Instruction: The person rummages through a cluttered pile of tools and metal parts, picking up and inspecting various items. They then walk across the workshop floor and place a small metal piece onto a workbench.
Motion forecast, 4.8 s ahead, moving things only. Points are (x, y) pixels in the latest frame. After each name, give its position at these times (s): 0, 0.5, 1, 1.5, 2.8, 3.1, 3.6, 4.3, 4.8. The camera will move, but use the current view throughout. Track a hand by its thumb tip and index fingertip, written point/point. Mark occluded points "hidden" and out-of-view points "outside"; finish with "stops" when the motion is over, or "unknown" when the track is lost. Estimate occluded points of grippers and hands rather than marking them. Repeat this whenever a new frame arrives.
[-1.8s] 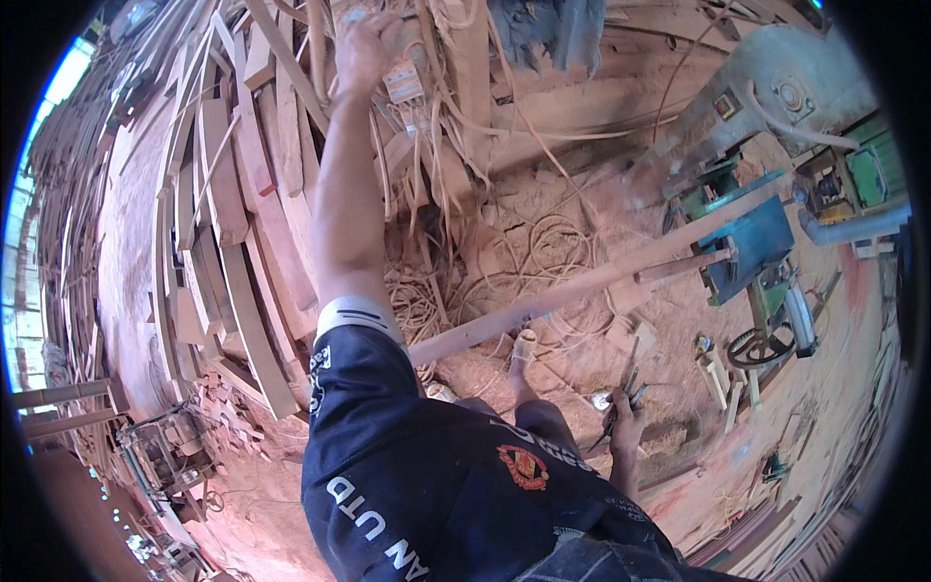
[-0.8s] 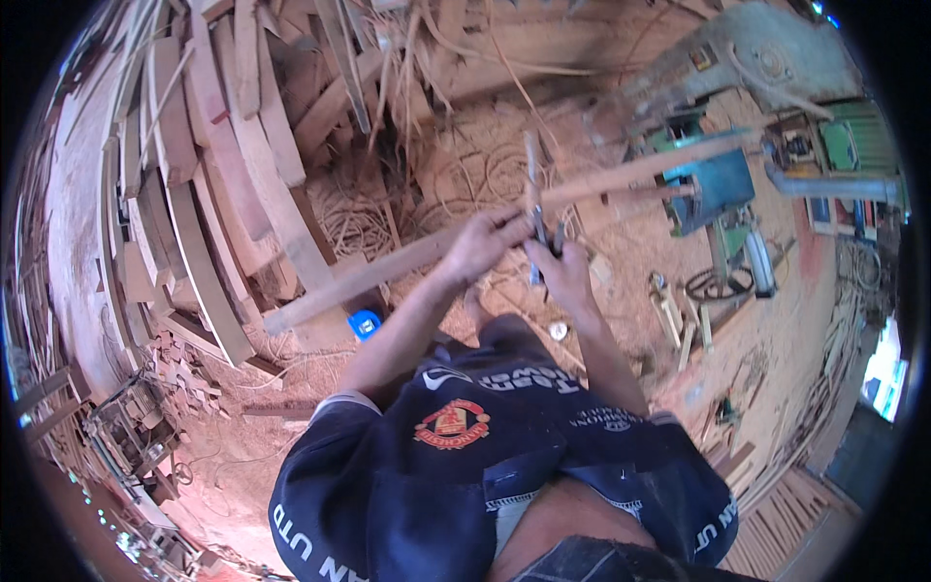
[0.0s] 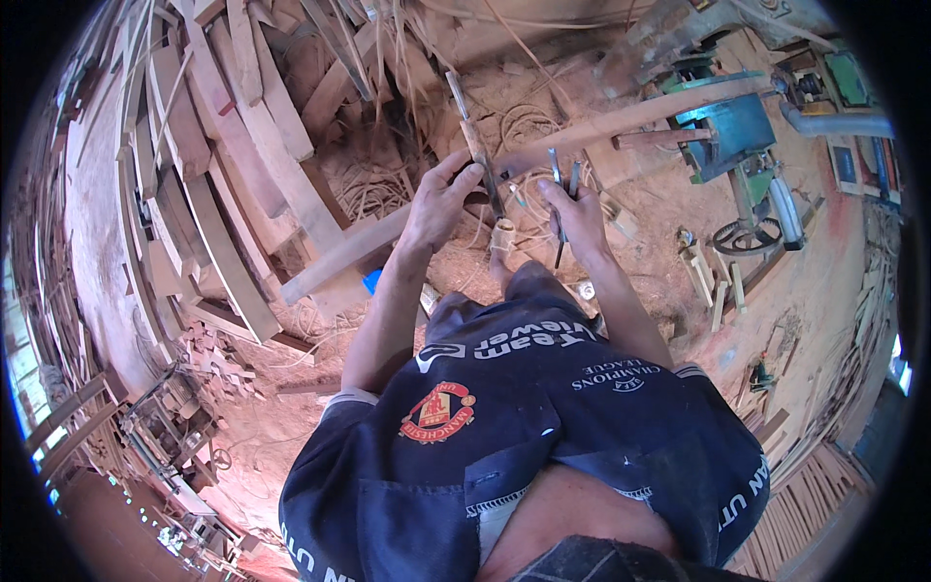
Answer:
long rusty mortising chisel bit: (474, 143) (528, 196) (499, 223) (502, 215) hidden hidden hidden hidden hidden
short steel mortising chisel: (556, 189) (578, 135) (536, 168) (553, 155) (593, 192) (561, 148) (535, 152) (494, 159) (511, 200)
steel mortising chisel with inner drill bit: (569, 207) (582, 156) (545, 183) (560, 172) (591, 213) (569, 177) (501, 164) (578, 182) (587, 209)
left hand: (481, 165)/(490, 160) (511, 210)/(525, 216) (489, 204)/(516, 211) (487, 220)/(512, 229) outside (550, 171)/(547, 152) (487, 178)/(484, 168) (501, 192)/(504, 186) (510, 227)/(512, 223)
right hand: (543, 183)/(551, 203) (563, 124)/(553, 129) (518, 154)/(516, 163) (535, 138)/(539, 153) (598, 182)/(590, 175) (562, 148)/(554, 140) (479, 161)/(474, 157) (589, 155)/(571, 144) (603, 184)/(589, 170)

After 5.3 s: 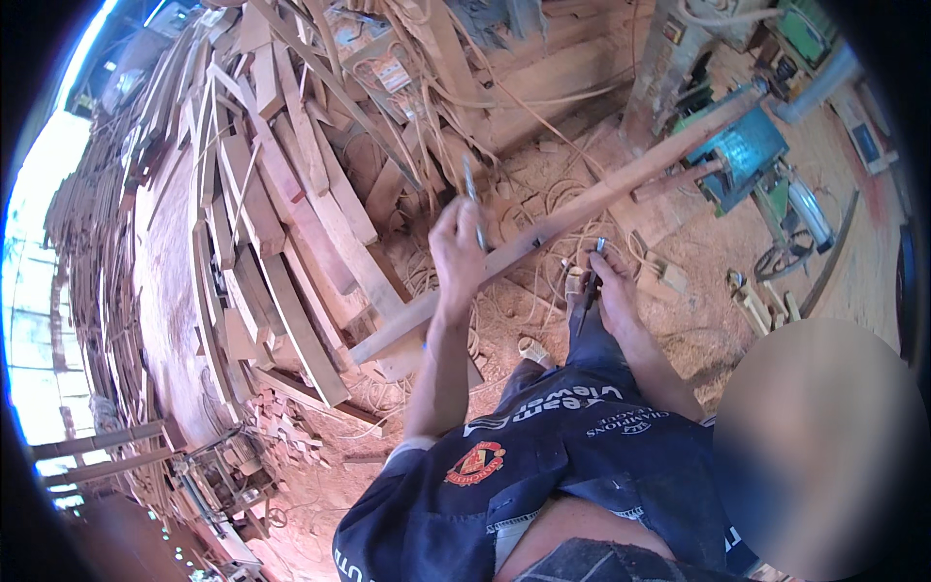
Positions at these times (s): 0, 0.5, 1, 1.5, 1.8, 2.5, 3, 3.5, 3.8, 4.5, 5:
steel mortising chisel with inner drill bit: (592, 279) (627, 214) (661, 207) (644, 265) (670, 267) (714, 308) (734, 328) (822, 312) (863, 277) (835, 242) (829, 242)
pale wooden template with end block: (756, 316) (756, 316) (756, 316) (756, 316) (756, 316) (756, 316) (744, 329) (820, 312) (844, 283) (808, 236) (804, 234)
left hand: (472, 202)/(485, 209) (363, 26)/(357, 28) (334, 27)/(322, 26) (641, 281)/(645, 264) (660, 282)/(655, 274) (655, 323)/(646, 315) (734, 328)/(727, 328) (822, 313)/(822, 307) (859, 286)/(863, 272) (832, 261)/(833, 241) (825, 262)/(827, 244)
right hand: (596, 252)/(589, 254) (618, 209)/(610, 202) (656, 200)/(645, 198) (649, 269)/(643, 255) (684, 282)/(671, 270) (760, 320)/(752, 326) (743, 322)/(738, 325) (821, 318)/(816, 308) (847, 288)/(834, 277) (813, 237)/(796, 240) (810, 235)/(791, 244)

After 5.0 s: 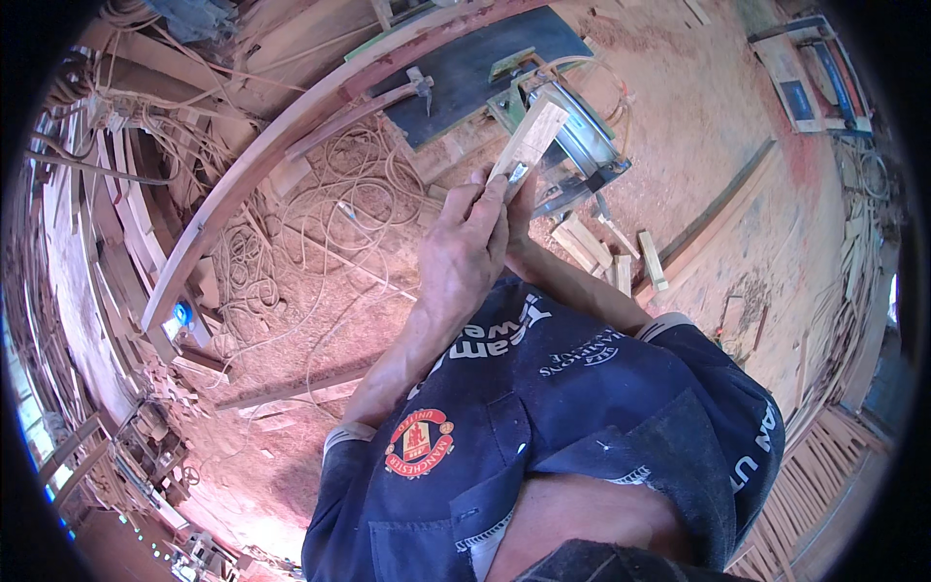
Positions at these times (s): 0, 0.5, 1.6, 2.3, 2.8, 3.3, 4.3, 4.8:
steel mortising chisel with inner drill bit: (514, 176) (516, 177) (514, 178) (383, 232) (394, 263) (409, 236) (405, 154) (373, 102)
pale wooden template with end block: (516, 163) (521, 162) (523, 165) (497, 172) (508, 168) (520, 150) (591, 68) (497, 104)
left hand: (501, 212)/(501, 180) (507, 210)/(507, 178) (503, 212)/(505, 180) (409, 233)/(396, 220) (410, 252)/(420, 242) (418, 211)/(432, 209) (420, 147)/(413, 149) (380, 112)/(368, 102)
right hand: (538, 163)/(483, 180) (548, 162)/(490, 182) (548, 166)/(492, 179) (537, 151)/(497, 147) (529, 152)/(495, 131) (582, 111)/(518, 111) (629, 53)/(602, 48) (527, 73)/(510, 77)

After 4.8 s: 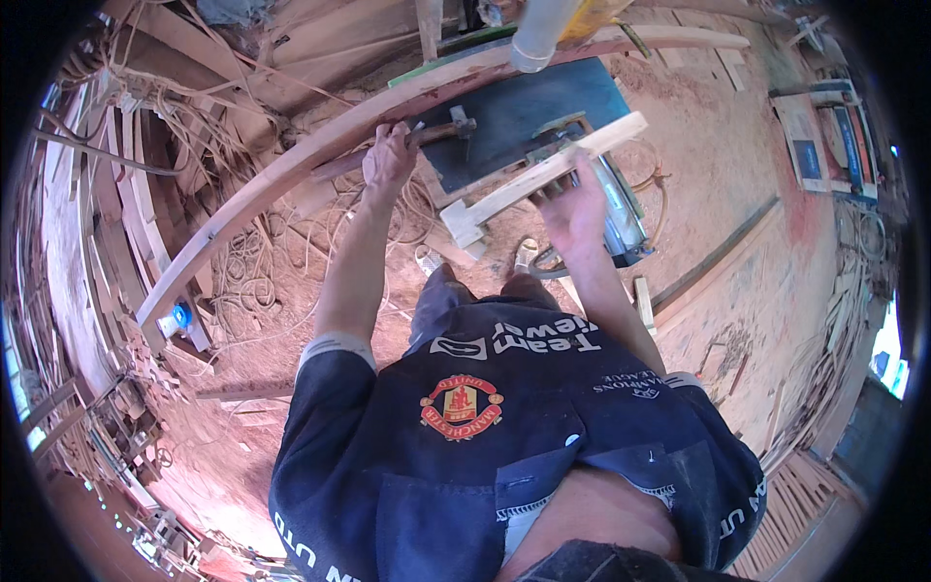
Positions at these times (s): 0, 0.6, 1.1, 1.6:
steel mortising chisel with inner drill bit: (409, 132) (363, 245) (282, 215) (262, 183)
pale wooden template with end block: (545, 175) (456, 170) (366, 145) (324, 131)
left hand: (415, 145)/(404, 131) (378, 241)/(373, 230) (299, 201)/(295, 195) (275, 169)/(265, 167)
right hand: (584, 154)/(562, 147) (473, 135)/(470, 150) (389, 120)/(388, 126) (349, 115)/(360, 137)

